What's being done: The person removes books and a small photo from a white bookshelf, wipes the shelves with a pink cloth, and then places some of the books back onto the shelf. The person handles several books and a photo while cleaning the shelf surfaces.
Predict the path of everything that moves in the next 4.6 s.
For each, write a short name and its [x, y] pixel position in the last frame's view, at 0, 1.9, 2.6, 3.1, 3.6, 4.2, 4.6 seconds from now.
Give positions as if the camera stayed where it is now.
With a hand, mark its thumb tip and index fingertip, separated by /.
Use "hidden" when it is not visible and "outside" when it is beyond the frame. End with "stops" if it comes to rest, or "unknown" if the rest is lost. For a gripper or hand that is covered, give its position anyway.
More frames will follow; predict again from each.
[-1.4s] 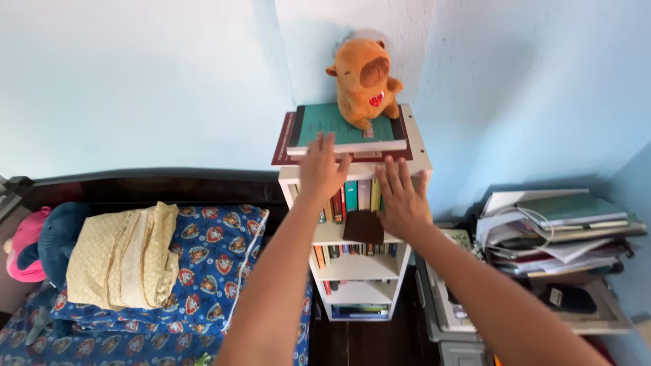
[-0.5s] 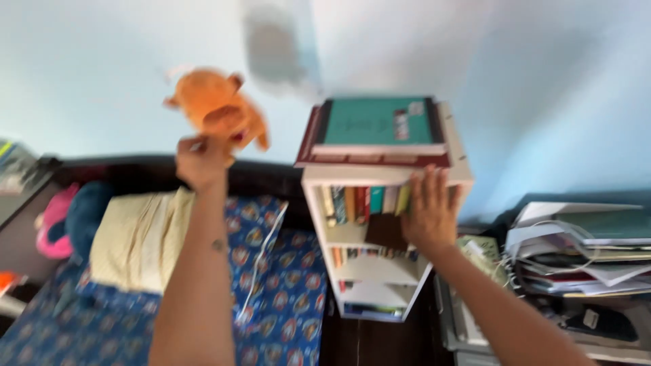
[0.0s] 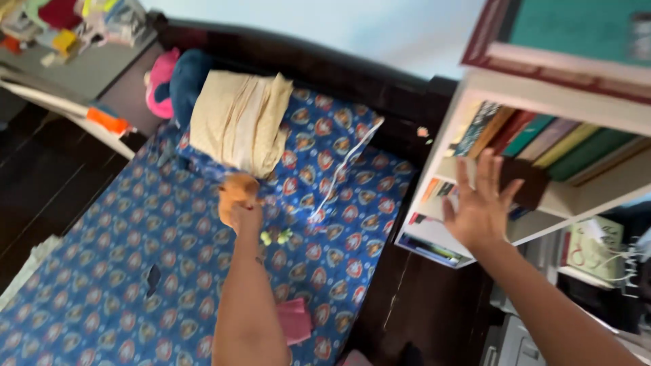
orange capybara plush toy: [238, 197] [204, 208] hidden hidden hidden hidden hidden
pink cloth: [293, 321] [379, 231] [573, 160] [574, 180] outside outside outside
spray can with orange cap: hidden [308, 272] [550, 231] [483, 223] hidden hidden hidden
teal book with black bands: [580, 33] [580, 33] [580, 33] [580, 33] [580, 33] [580, 33] [604, 41]
large thin maroon book: [565, 51] [565, 51] [565, 51] [565, 51] [565, 51] [565, 51] [586, 71]
left hand: [252, 201]/[244, 204] [330, 272]/[315, 245] [585, 227]/[590, 164] [503, 233]/[499, 188] [368, 179]/[367, 168] outside [519, 21]/[489, 18]
right hand: [444, 198]/[463, 158] [390, 214]/[380, 212] outside/[626, 147] [621, 170]/[603, 149] outside [551, 2]/outside [617, 9]/outside

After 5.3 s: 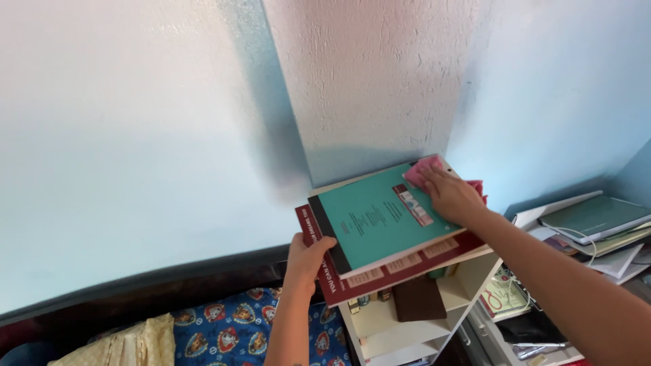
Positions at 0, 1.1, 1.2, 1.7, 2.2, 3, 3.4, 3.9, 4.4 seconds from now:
pink cloth: [432, 175] [394, 175] [413, 172] [445, 168] [493, 198] [486, 158] [448, 181] [449, 195] [380, 219]
teal book with black bands: [384, 217] [223, 268] [208, 273] [260, 250] [254, 237] [391, 228] [393, 214] [262, 185] [292, 212]
large thin maroon book: [389, 238] [222, 286] [207, 290] [254, 266] [252, 254] [386, 245] [394, 230] [387, 226] [380, 234]
right hand: [426, 184]/[419, 170] [374, 191]/[366, 177] [392, 186]/[386, 171] [447, 171]/[444, 175] [497, 209]/[483, 218] [494, 162]/[482, 160] [459, 185]/[455, 182] [408, 197]/[417, 187] [339, 253]/[340, 217]

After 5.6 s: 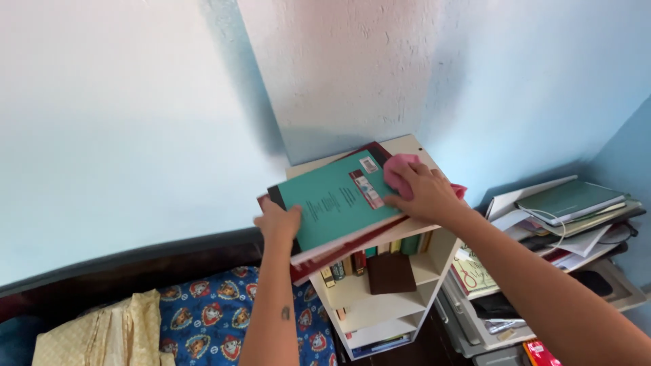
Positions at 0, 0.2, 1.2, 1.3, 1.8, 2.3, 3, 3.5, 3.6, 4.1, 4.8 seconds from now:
pink cloth: [405, 175] [400, 170] [442, 119] [472, 131] [429, 278] [457, 329] [373, 177] [382, 182] stops
teal book with black bands: [336, 203] [332, 197] [370, 178] stops
large thin maroon book: [340, 217] [334, 209] [373, 195] stops
small dark brown notebook: [391, 273] [391, 273] [391, 273] [398, 271] [453, 261] [443, 290] [330, 179] stops
small portrait photo: hidden hidden hidden hidden hidden hidden [403, 264] [388, 262] [387, 261] [404, 288] [444, 294]
left hand: [297, 207]/[264, 199] [284, 199]/[254, 190] [411, 280]/[392, 271] [398, 276]/[366, 272] [424, 285]/[436, 267] [433, 284]/[411, 263] [355, 222]/[347, 213] [401, 290]/[396, 265] [397, 284]/[396, 269] [405, 295]/[407, 287] [420, 306]/[420, 306]
right hand: [390, 197]/[395, 166] [397, 188]/[394, 169] [456, 117]/[450, 106] [496, 129]/[493, 117] [422, 307]/[411, 284] [464, 271]/[445, 273] [397, 170]/[408, 153] [462, 198]/[471, 183] [472, 219]/[482, 206] [443, 286]/[446, 278] [462, 288]/[463, 291]

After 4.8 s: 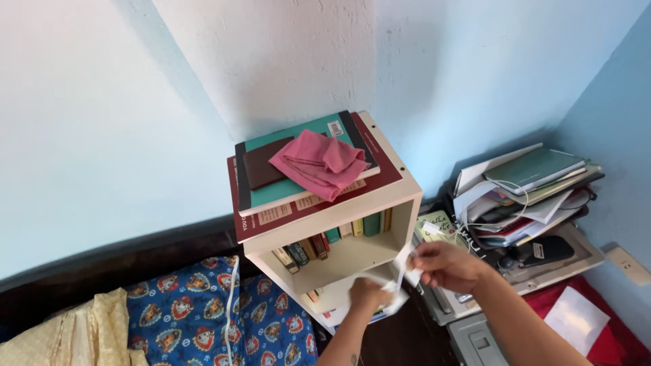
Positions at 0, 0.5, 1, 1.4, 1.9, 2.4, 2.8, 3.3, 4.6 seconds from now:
small portrait photo: [405, 268] [412, 261] [413, 247] [400, 239] [370, 205] [308, 204] [311, 199] stops
left hand: [386, 281]/[386, 282] [395, 267]/[394, 269] [383, 254]/[379, 251] [381, 257]/[382, 255] [300, 214]/[293, 202] [289, 216]/[286, 193] [308, 260]/[300, 260] [310, 235]/[280, 233] [277, 278]/[256, 266]
right hand: [416, 262]/[418, 264] [419, 262]/[424, 265] [431, 237]/[420, 230] [417, 227]/[411, 223] [382, 202]/[379, 191] [325, 211]/[316, 209] [325, 251]/[319, 246] [332, 251]/[323, 227] [274, 225]/[277, 229]

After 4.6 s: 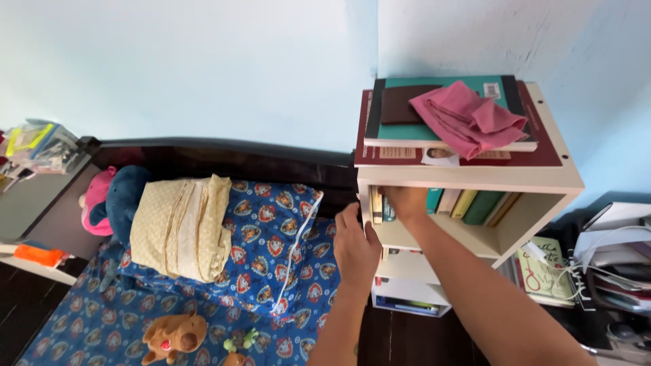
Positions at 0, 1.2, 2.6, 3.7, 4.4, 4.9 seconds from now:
bunch of books with red, brown and dark covers: [392, 205] [387, 209] [415, 226] [441, 228] [430, 227] [452, 232]
left hand: [369, 224]/[355, 205] [363, 219]/[353, 198] [440, 254]/[406, 211] [419, 199]/[418, 178] [404, 216]/[390, 183] [420, 210]/[390, 178]
right hand: [380, 178]/[381, 183] [404, 195]/[405, 190] [418, 273]/[429, 250] [432, 254]/[449, 248] [420, 242]/[460, 236] [438, 251]/[488, 246]

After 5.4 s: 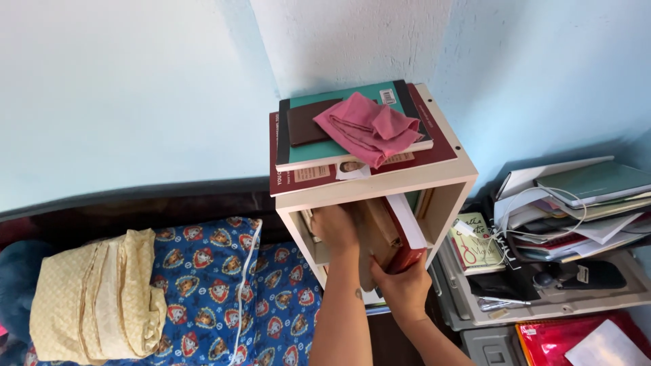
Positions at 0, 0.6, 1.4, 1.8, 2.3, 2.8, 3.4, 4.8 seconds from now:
bunch of books with red, brown and dark covers: [381, 232] [386, 234] [345, 334] [296, 355] outside [276, 346] stops
left hand: [333, 198]/[334, 198] [345, 204]/[323, 190] [343, 349]/[319, 348] [281, 362]/[266, 358] outside [369, 247]/[344, 227] [374, 178]/[368, 177] [383, 177]/[375, 176]
right hand: [371, 260]/[410, 240] [379, 261]/[415, 241] outside/[384, 341] outside/[295, 349] outside [392, 250]/[411, 233] [403, 201]/[440, 172] [400, 185]/[406, 174]

